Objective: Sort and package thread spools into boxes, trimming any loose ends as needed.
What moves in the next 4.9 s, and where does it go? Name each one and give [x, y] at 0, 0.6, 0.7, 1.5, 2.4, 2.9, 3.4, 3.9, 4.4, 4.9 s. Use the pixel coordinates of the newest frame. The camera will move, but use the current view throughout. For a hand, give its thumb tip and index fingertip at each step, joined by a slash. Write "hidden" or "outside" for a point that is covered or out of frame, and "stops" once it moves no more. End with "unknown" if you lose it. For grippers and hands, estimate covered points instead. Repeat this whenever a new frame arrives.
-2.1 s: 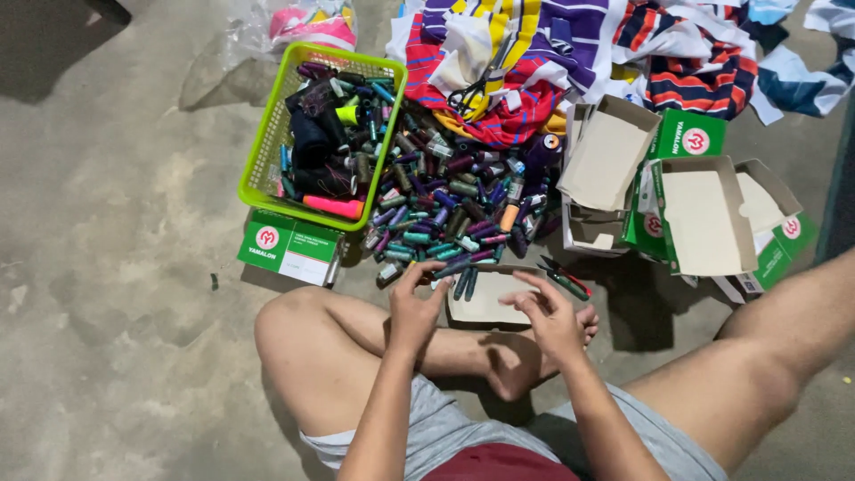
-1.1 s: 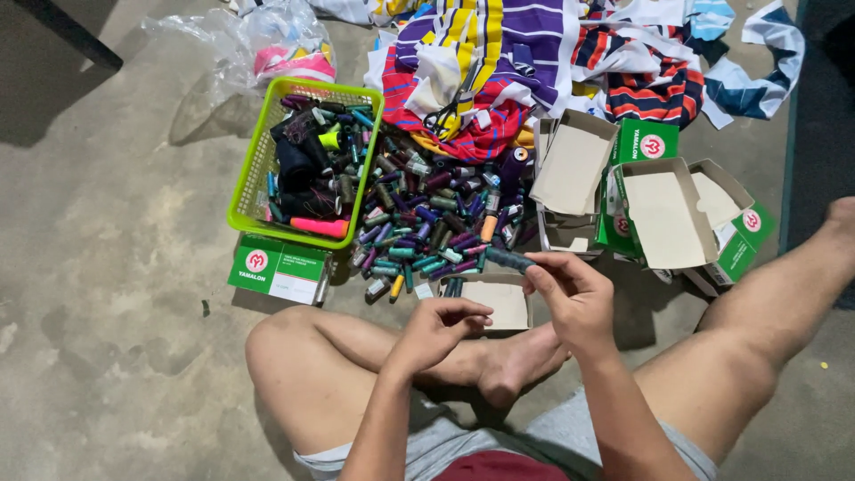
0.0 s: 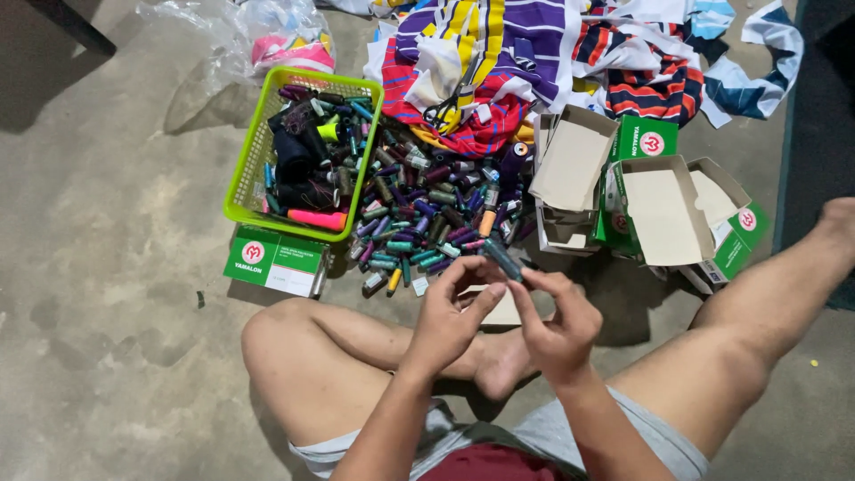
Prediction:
dark teal thread spool: [504, 259] [493, 282] [494, 281] [497, 282] [502, 274] [497, 272] [499, 276] [499, 273] [510, 278] [488, 271]
red and black thread snips: hidden hidden hidden hidden [537, 281] [567, 292] [535, 295] [528, 295] [556, 274] [556, 274]
left hand: [502, 287]/[496, 266] [500, 288]/[505, 261] [505, 295]/[508, 252] [507, 302]/[512, 269] [505, 300]/[507, 263] [498, 295]/[502, 259] [502, 301]/[506, 263] [505, 303]/[507, 260] [510, 313]/[518, 267] [495, 307]/[493, 262]
right hand: [513, 283]/[525, 270] [521, 284]/[513, 272] [522, 281]/[515, 271] [525, 274]/[518, 272] [543, 294]/[550, 280] [554, 295]/[566, 278] [531, 301]/[530, 277] [527, 300]/[520, 277] [518, 283]/[539, 262] [545, 284]/[551, 274]

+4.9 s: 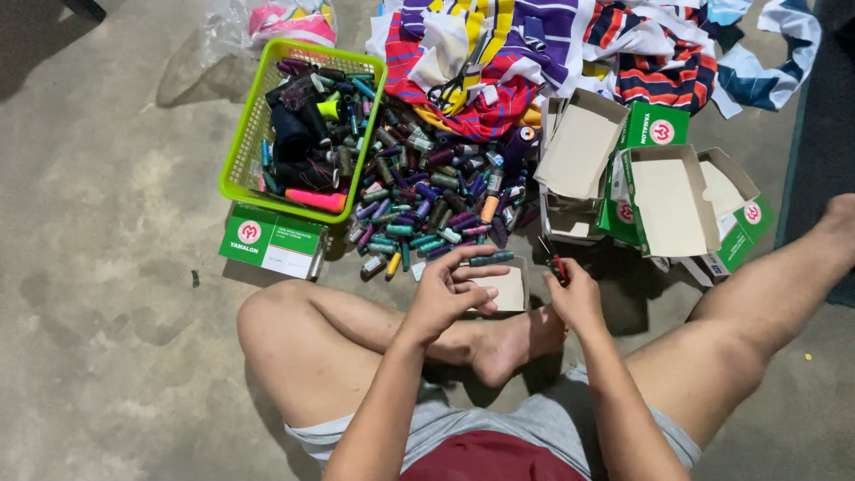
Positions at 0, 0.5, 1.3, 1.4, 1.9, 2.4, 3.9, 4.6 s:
dark teal thread spool: [490, 258] [504, 262] [459, 274] stops
left hand: [496, 295]/[495, 250] [495, 297]/[495, 238] [438, 284]/[441, 262] [437, 278]/[442, 259] [438, 279]/[440, 260] [430, 270]/[429, 265] [406, 213]/[408, 202] [416, 209]/[414, 202]
right hand: [545, 273]/[552, 263] [513, 255]/[502, 252] [463, 278]/[461, 267] [467, 280]/[465, 268] [463, 273]/[460, 261] [470, 282]/[470, 260] [534, 276]/[538, 266] [537, 277]/[538, 270]

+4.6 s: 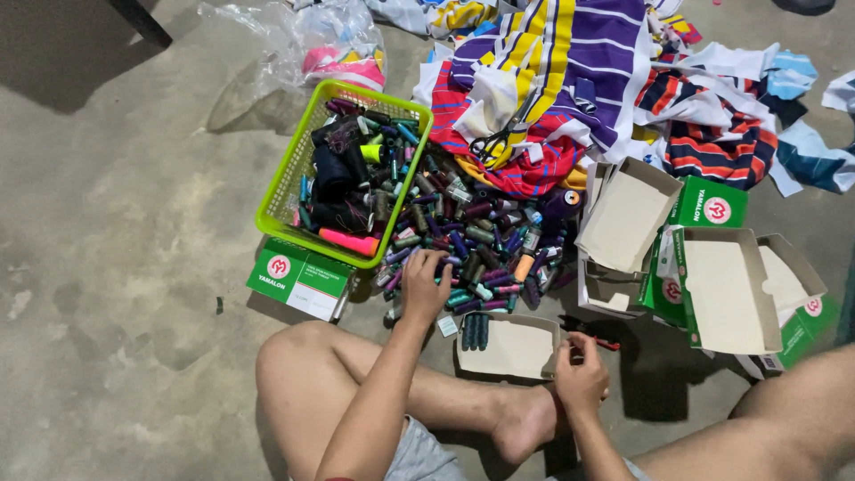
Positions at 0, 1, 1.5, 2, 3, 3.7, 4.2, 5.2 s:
left hand: [448, 263]/[447, 255] [402, 316]/[390, 299] [421, 296]/[416, 284] [397, 283]/[400, 283] [399, 276]/[389, 272] [408, 280]/[404, 271] [413, 277]/[397, 249] [403, 265]/[359, 236]
right hand: [568, 346]/[569, 338] [504, 340]/[506, 327] [499, 319]/[498, 312] [445, 297]/[448, 276] [445, 285]/[441, 270] [413, 254]/[408, 235] [459, 238]/[451, 227] [483, 218]/[478, 214]

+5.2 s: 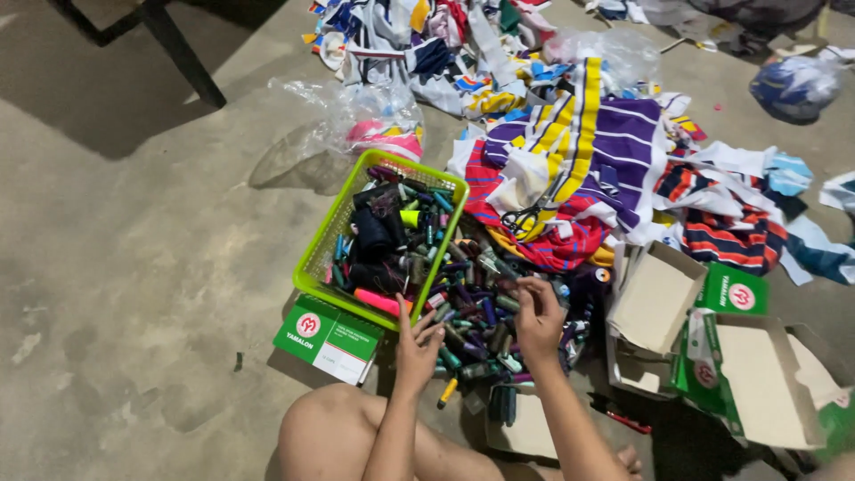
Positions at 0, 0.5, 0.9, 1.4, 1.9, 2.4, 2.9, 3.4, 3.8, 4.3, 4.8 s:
dark teal thread spool: hidden [623, 465] outside outside [567, 426] [532, 417] [549, 420] stops
left hand: [440, 329]/[397, 297] [549, 417]/[552, 400] outside outside [485, 409]/[485, 406] [489, 410]/[485, 407] [492, 405]/[493, 404] [470, 382]/[465, 359] [473, 339]/[465, 312] [492, 394]/[490, 374] [501, 397]/[492, 393]
right hand: [525, 289]/[520, 284] [600, 430]/[591, 409] outside/[656, 458] [591, 447]/[582, 433] [559, 404]/[558, 402] [524, 413]/[525, 402] [591, 421]/[590, 408] [587, 427]/[599, 419] [589, 424]/[595, 420] [588, 426]/[598, 418] [577, 427]/[582, 427]

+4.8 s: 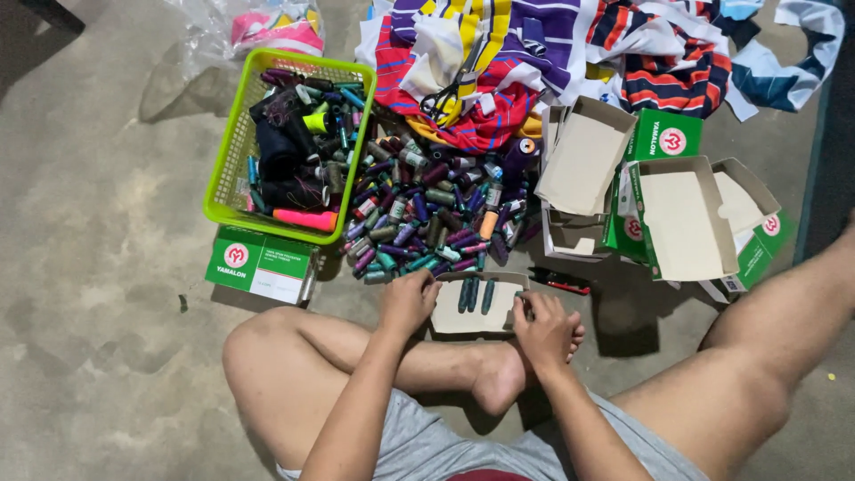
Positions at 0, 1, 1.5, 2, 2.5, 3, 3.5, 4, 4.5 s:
dark teal thread spool: [488, 297] [466, 292] stops
peach thread spool: [488, 224] [488, 224] [488, 224] [488, 224] [478, 221] [426, 229] [426, 229] [425, 237] [425, 237]
left hand: [439, 286]/[431, 284] [436, 296]/[434, 290] [452, 284]/[448, 282] [512, 259]/[515, 251] [479, 238]/[484, 226] [405, 234]/[402, 221] [420, 246]/[420, 219] [415, 245]/[420, 219] [477, 261]/[474, 229]
right hand: [517, 300]/[521, 299] [463, 299]/[470, 285] [507, 273]/[512, 261] [562, 247]/[590, 224] [546, 269]/[560, 244] [505, 255]/[512, 234] [448, 243]/[455, 221] [498, 228]/[503, 224] [489, 274]/[495, 260]

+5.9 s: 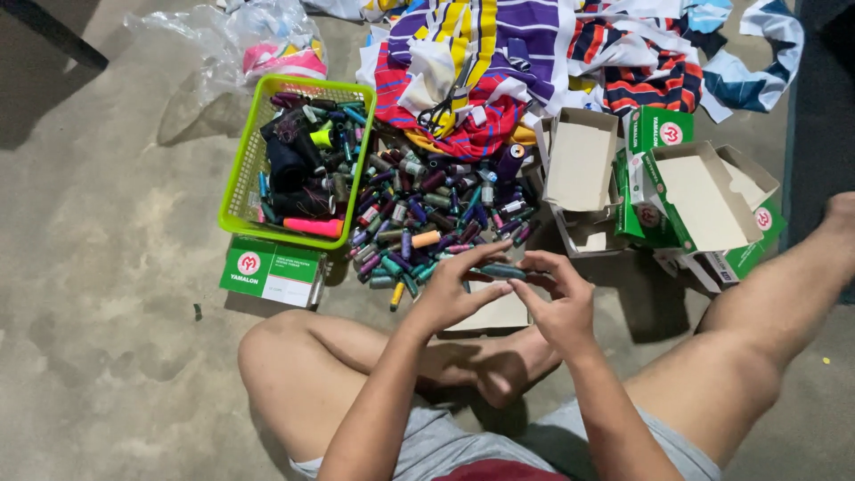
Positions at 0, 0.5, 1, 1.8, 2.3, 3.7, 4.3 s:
dark teal thread spool: [504, 271] [511, 272] [441, 259] [439, 265] [439, 264] [445, 284] [470, 290]
left hand: [511, 290]/[512, 240] [427, 248]/[395, 203] [431, 265]/[430, 253] [430, 271]/[428, 261] [428, 270]/[427, 261] [447, 279]/[454, 271] [463, 296]/[472, 290]
right hand: [512, 281]/[527, 252] [515, 283]/[533, 255] [487, 276]/[492, 260] [479, 267]/[478, 267] [483, 219]/[490, 192] [496, 285]/[495, 271] [512, 303]/[515, 275]

